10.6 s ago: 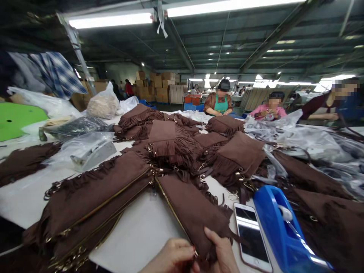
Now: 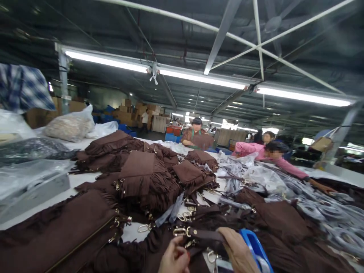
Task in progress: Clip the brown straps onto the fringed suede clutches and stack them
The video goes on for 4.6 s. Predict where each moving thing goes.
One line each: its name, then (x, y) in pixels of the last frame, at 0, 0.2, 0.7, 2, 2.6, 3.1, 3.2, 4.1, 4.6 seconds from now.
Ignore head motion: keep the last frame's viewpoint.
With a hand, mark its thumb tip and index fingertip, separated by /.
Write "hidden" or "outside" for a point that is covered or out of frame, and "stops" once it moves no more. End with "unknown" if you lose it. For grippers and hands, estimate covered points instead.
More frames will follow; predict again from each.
brown strap with gold clasps: (208, 236) (201, 252) (195, 237) (198, 266) outside outside outside outside outside
left hand: (187, 249)/(185, 242) (183, 251)/(182, 250) (162, 245)/(162, 249) outside outside outside outside outside outside
right hand: (221, 240)/(215, 231) (217, 255)/(208, 249) (213, 218)/(216, 207) outside outside outside outside outside outside

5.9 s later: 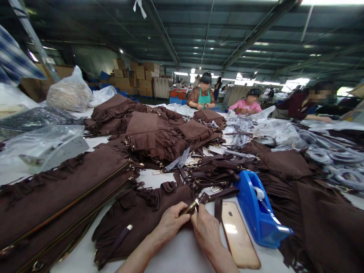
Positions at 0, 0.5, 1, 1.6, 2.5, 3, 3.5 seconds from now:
left hand: (187, 216)/(189, 217) (188, 209)/(188, 211) (189, 208)/(187, 212) (189, 210)/(188, 214) stops
right hand: (197, 212)/(196, 214) (196, 214)/(192, 209) (198, 217)/(198, 205) (196, 211)/(194, 212) (196, 211)/(195, 212) (196, 213)/(195, 214) (196, 216)/(194, 216)

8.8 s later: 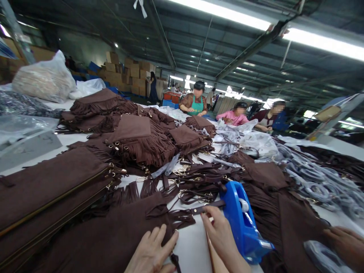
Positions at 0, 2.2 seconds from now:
brown fringed suede clutch: (117, 235) (99, 260)
brown strap with gold clasps: (206, 208) outside
left hand: (164, 263)/(177, 234) (179, 255)/(176, 265)
right hand: (203, 215)/(200, 212) outside/(174, 269)

